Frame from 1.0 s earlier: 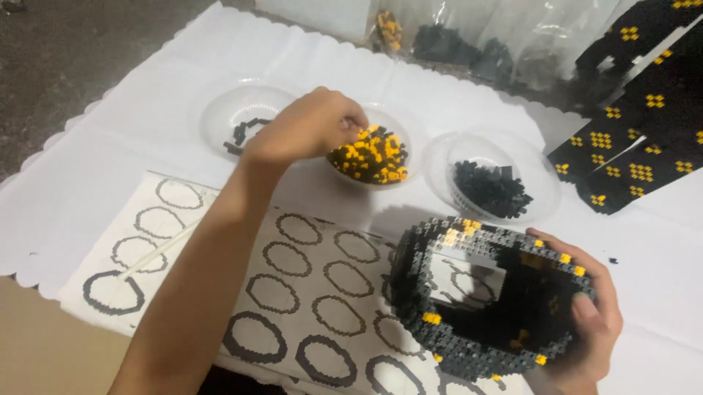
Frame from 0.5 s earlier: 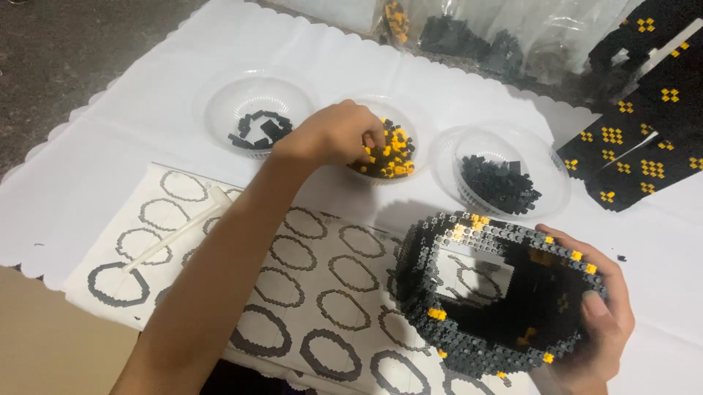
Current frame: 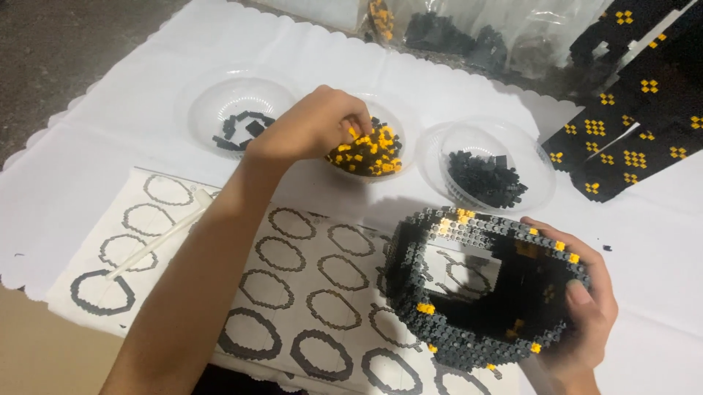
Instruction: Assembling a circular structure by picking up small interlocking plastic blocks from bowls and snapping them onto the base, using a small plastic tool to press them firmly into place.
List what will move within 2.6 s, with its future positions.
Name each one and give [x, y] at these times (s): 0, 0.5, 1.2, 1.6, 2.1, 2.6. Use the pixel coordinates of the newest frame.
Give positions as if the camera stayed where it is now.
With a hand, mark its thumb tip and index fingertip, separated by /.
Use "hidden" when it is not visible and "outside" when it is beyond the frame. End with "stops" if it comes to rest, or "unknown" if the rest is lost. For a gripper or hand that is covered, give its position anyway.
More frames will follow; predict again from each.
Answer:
left hand: [332, 120]/[365, 138] [347, 121]/[367, 127] [331, 106]/[360, 107] [319, 112]/[360, 110] [358, 119]/[361, 132] [367, 157]/[387, 168]

